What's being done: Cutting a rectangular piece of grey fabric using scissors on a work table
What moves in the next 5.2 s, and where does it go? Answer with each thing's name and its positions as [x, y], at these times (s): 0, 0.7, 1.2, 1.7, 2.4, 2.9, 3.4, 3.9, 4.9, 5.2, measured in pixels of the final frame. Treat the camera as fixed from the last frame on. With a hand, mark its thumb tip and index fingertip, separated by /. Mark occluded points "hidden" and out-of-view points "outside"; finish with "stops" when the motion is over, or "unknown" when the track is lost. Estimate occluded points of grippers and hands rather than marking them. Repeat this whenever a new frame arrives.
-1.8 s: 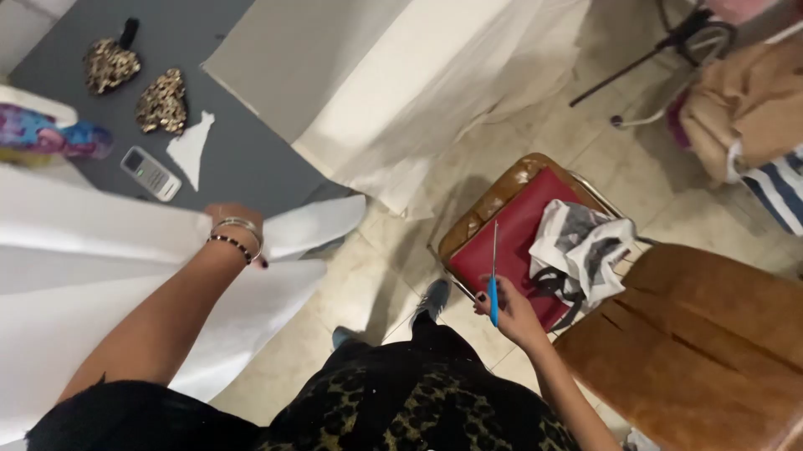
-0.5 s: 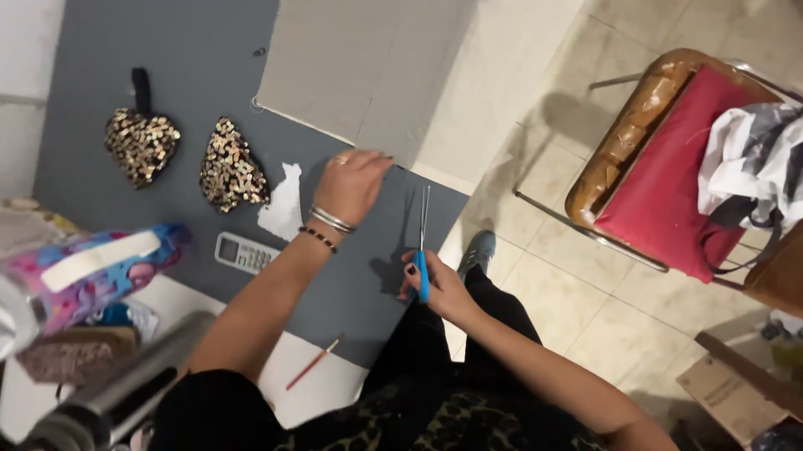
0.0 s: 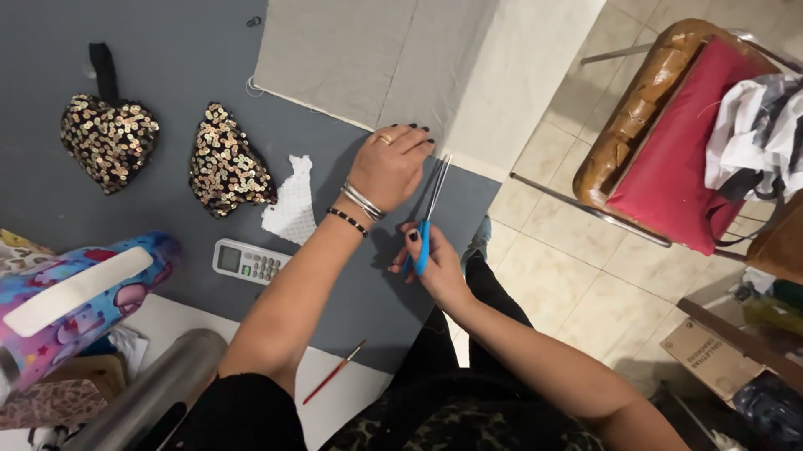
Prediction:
blue-handled scissors: [430, 218] [429, 216] [430, 198] [430, 198] [430, 196] [433, 188] [440, 173] [449, 160] [461, 140] [462, 133]
grey rectangular fabric: [370, 56] [375, 48] [369, 55] [370, 58] [369, 56] [369, 53] [371, 44] [371, 33] outside [386, 3]
left hand: [422, 159]/[430, 146] [420, 142]/[416, 156] [448, 150]/[426, 156] [451, 152]/[434, 160] [446, 151]/[430, 159] [447, 152]/[431, 157] [443, 154]/[428, 159] [434, 153]/[420, 156] [441, 139]/[417, 149] [439, 145]/[417, 153]
right hand: [411, 230]/[403, 231] [409, 231]/[402, 229] [408, 211]/[402, 215] [407, 209]/[402, 220] [409, 210]/[404, 219] [411, 198]/[407, 215] [418, 183]/[415, 204] [428, 166]/[420, 188] [438, 146]/[434, 173] [438, 137]/[431, 163]

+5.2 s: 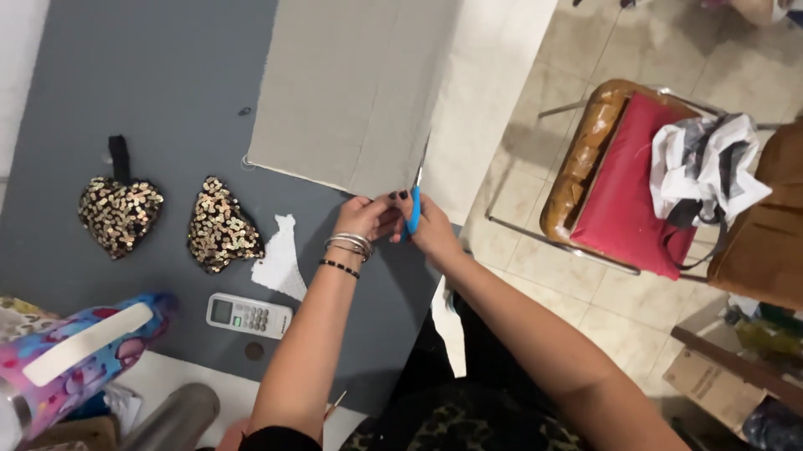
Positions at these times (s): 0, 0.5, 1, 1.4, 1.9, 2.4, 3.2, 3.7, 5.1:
blue-handled scissors: [418, 184] [418, 170] [427, 156] [428, 143] [434, 128] [439, 114] [450, 84] [453, 67] [463, 35]
grey rectangular fabric: [354, 88] [354, 72] [356, 68] [359, 63] [364, 55] [368, 46] [370, 38] [372, 38] [369, 27]
left hand: [404, 195]/[387, 203] [399, 196]/[382, 205] [399, 196]/[381, 207] [397, 196]/[378, 206] [398, 195]/[377, 207] [397, 199]/[376, 210] stops
right hand: [397, 188]/[396, 210] [399, 176]/[402, 201] [409, 163]/[410, 185] [413, 146]/[410, 169] [419, 134]/[417, 157] [425, 120]/[423, 144] [434, 87]/[431, 116] [437, 72]/[434, 101] [449, 36]/[442, 68]

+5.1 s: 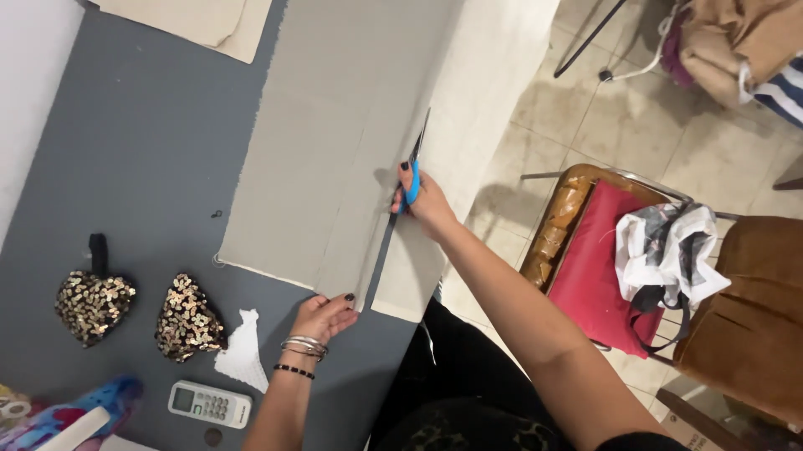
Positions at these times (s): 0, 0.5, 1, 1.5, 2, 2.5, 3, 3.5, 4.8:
blue-handled scissors: [415, 158] [419, 150] [428, 129] [433, 100] [438, 86] [443, 72] [452, 57] [461, 44] outside
left hand: [351, 299]/[332, 305] [352, 299]/[334, 303] [345, 300]/[327, 310] [342, 307]/[318, 320] [342, 313]/[322, 323] [340, 316]/[331, 325] [339, 321]/[341, 320] [338, 325]/[339, 323] [341, 322]/[340, 333]
right hand: [401, 161]/[397, 182] [405, 151]/[402, 170] [413, 132]/[411, 157] [418, 101]/[417, 129] [424, 83]/[420, 115] [428, 70]/[425, 101] [437, 56]/[435, 87] [448, 40]/[440, 73] outside/[463, 26]

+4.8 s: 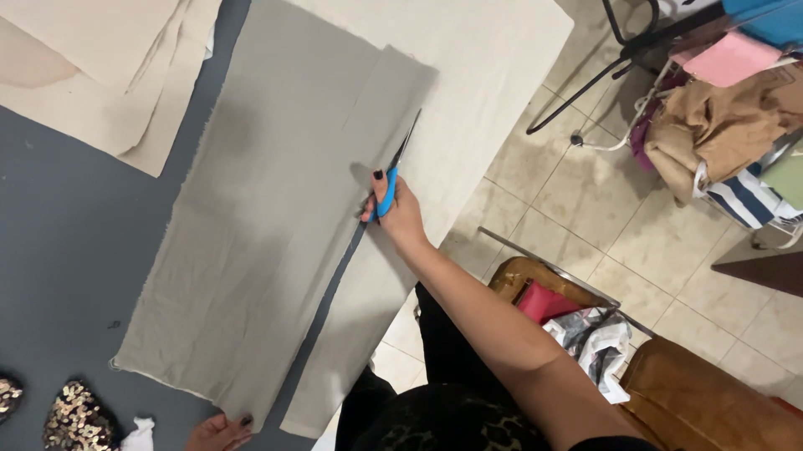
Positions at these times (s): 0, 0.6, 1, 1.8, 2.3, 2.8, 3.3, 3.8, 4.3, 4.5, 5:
blue-handled scissors: [394, 165] [410, 147] [424, 137] [433, 135] [463, 123] [488, 106] [487, 104] [482, 97] [482, 96] [479, 96] [474, 92]
grey rectangular fabric: [270, 207] [264, 219] [261, 226] [269, 233] [277, 242] [301, 203] stops
right hand: [376, 171]/[372, 191] [393, 146]/[387, 169] [409, 139]/[401, 165] [422, 132]/[415, 157] [450, 134]/[453, 147] [490, 121]/[492, 135] [497, 121]/[495, 133] [494, 112]/[495, 127] [489, 114]/[490, 123] [487, 116]/[488, 122] [481, 112]/[486, 118]

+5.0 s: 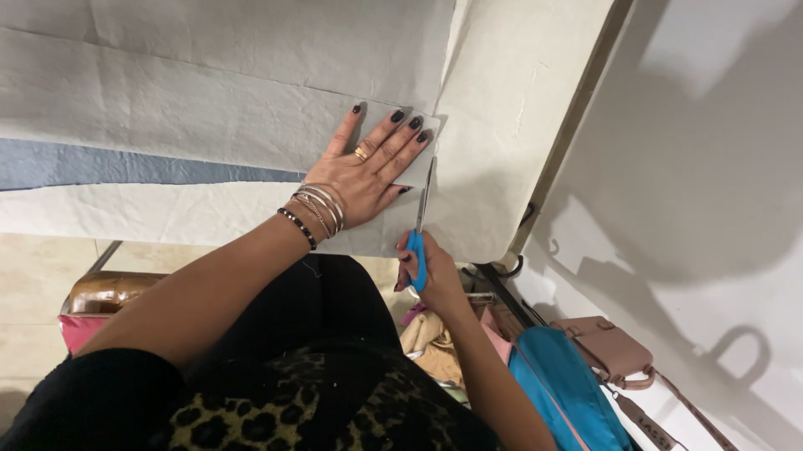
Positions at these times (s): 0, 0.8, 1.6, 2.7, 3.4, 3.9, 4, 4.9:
blue-handled scissors: [419, 228] [428, 206] [431, 180] [439, 134] [443, 96] [444, 89] [444, 84] [456, 21]
left hand: [405, 188]/[422, 140] [393, 185]/[422, 144] [391, 187]/[422, 143] [383, 176]/[417, 140] stops
right hand: [402, 248]/[399, 247] [408, 228]/[406, 229] [410, 202]/[412, 208] [413, 157]/[416, 170] [410, 118]/[417, 135] [416, 112]/[419, 130] [416, 110]/[422, 127] [431, 49]/[431, 80]

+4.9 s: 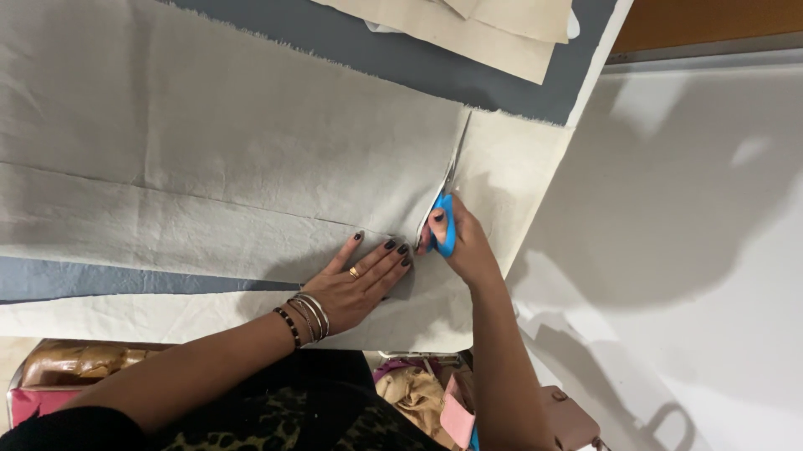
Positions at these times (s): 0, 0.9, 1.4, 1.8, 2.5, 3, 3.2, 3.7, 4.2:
blue-handled scissors: [447, 189] [471, 149] [480, 295] [432, 324] [448, 281] [457, 270] [466, 266] [473, 233] [470, 220]
grey rectangular fabric: [201, 157] [201, 157] [201, 157] [201, 157] [201, 157] [201, 157] [201, 157] [201, 157] [144, 125]
large cream fabric: [226, 313] [226, 313] [226, 313] [251, 323] [215, 293] [195, 276] [199, 283] [181, 288] [176, 283]
left hand: [380, 290]/[406, 262] [387, 292]/[407, 263] [373, 358]/[379, 340] [164, 357]/[156, 335] outside outside outside outside outside
right hand: [427, 210]/[424, 226] [449, 168]/[448, 169] [441, 301]/[458, 285] [402, 338]/[439, 316] [422, 296]/[456, 288] [426, 287]/[464, 276] [435, 288]/[469, 271] [456, 274]/[492, 243] [463, 252]/[479, 246]

